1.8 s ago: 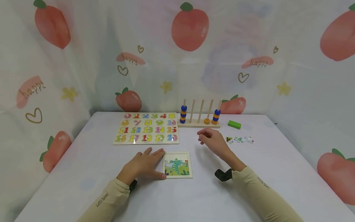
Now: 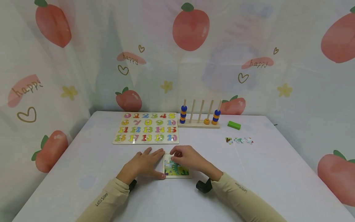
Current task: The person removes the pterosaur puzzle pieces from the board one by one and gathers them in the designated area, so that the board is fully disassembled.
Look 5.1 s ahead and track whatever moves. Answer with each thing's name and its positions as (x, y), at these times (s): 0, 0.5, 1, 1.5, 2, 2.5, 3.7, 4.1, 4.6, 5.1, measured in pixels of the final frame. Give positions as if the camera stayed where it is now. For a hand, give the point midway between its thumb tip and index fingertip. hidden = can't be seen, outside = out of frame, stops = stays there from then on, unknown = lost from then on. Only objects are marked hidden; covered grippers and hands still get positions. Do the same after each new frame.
white and green jigsaw piece: (169, 163) (169, 163) (168, 164) (168, 163) (169, 162) (176, 158) (209, 147) (222, 146) (229, 146) (231, 147)
right hand: (177, 157) (176, 163) (176, 163) (177, 161) (178, 158) (187, 155) (217, 144) (229, 143) (237, 143) (239, 145)

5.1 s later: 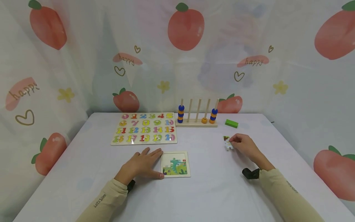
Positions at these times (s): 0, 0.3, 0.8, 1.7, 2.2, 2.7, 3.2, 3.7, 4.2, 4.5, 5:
right hand: (237, 143) (237, 143) (238, 143) (225, 139) (211, 142) (199, 145) (187, 150) (181, 155) (179, 161) stops

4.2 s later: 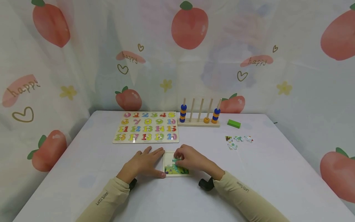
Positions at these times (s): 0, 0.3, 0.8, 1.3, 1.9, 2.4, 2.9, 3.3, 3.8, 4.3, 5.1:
teal pterosaur body jigsaw piece: (176, 163) (176, 163) (176, 163) (176, 163) (176, 162) (176, 162) (177, 161) (183, 158) (193, 153) (209, 148) (229, 141)
right hand: (181, 160) (181, 161) (181, 161) (181, 160) (180, 160) (181, 159) (184, 154) (190, 151) (201, 147) (214, 141) (233, 134)

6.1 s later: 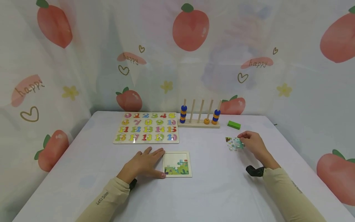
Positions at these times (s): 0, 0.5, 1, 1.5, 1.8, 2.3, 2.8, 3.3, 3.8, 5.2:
right hand: (245, 138) (247, 141) (247, 142) (248, 142) (246, 140) (233, 138) (218, 142) (204, 148) (193, 156) (188, 162)

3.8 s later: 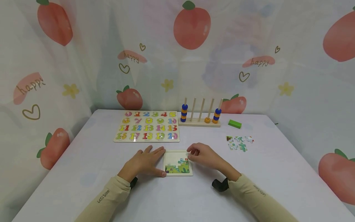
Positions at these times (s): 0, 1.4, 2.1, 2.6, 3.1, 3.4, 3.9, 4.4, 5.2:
jigsaw piece with teal tab and red spot: (185, 161) (185, 161) (184, 161) (184, 160) (187, 155) (191, 151) (198, 145) (208, 141) (222, 136)
right hand: (194, 155) (188, 161) (188, 159) (190, 159) (193, 154) (197, 150) (205, 145) (215, 140) (229, 134)

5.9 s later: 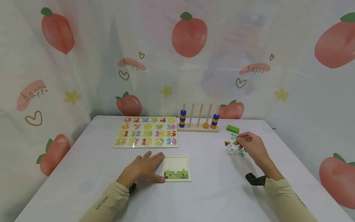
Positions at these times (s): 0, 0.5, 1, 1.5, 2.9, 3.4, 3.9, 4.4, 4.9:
jigsaw piece with teal tab and red spot: (236, 139) (246, 141) (251, 146) (250, 149) stops
right hand: (243, 137) (253, 139) (260, 144) (259, 147) (253, 142) (234, 144) (215, 148) (198, 154) (186, 161)

